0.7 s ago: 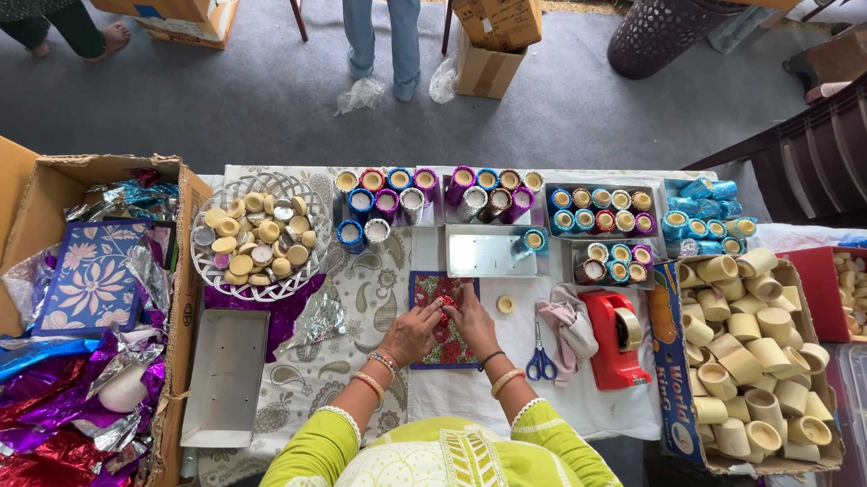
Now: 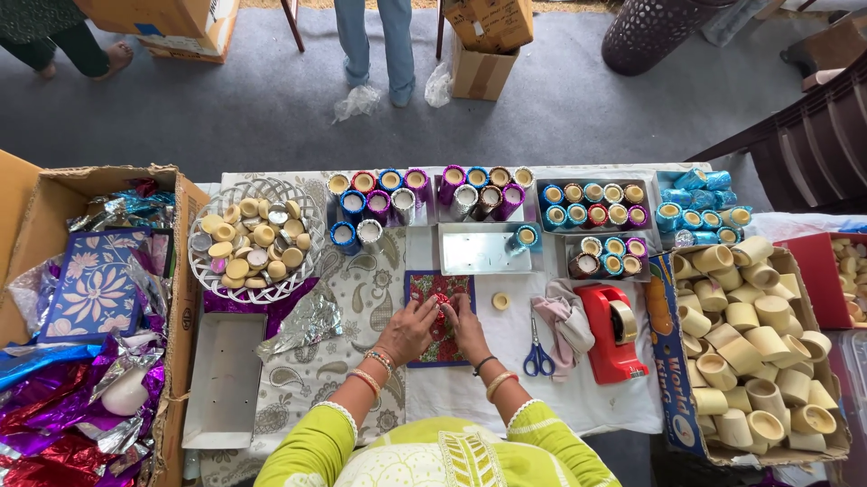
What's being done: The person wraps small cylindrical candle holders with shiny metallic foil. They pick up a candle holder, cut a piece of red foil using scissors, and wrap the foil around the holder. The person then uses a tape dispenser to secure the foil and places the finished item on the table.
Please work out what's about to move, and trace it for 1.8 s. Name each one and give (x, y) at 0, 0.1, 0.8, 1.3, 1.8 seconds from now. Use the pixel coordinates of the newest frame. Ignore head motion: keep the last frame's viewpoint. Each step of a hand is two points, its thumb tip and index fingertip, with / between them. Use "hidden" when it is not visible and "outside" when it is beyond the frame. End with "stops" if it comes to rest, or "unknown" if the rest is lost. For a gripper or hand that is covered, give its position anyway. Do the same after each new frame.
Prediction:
left hand: (426, 331)/(435, 306) (431, 322)/(437, 299) (446, 320)/(442, 290) (445, 325)/(443, 296) (438, 316)/(439, 296)
right hand: (444, 305)/(453, 298) (454, 300)/(455, 302) (455, 323)/(467, 295) (454, 315)/(457, 297) (456, 314)/(459, 299)

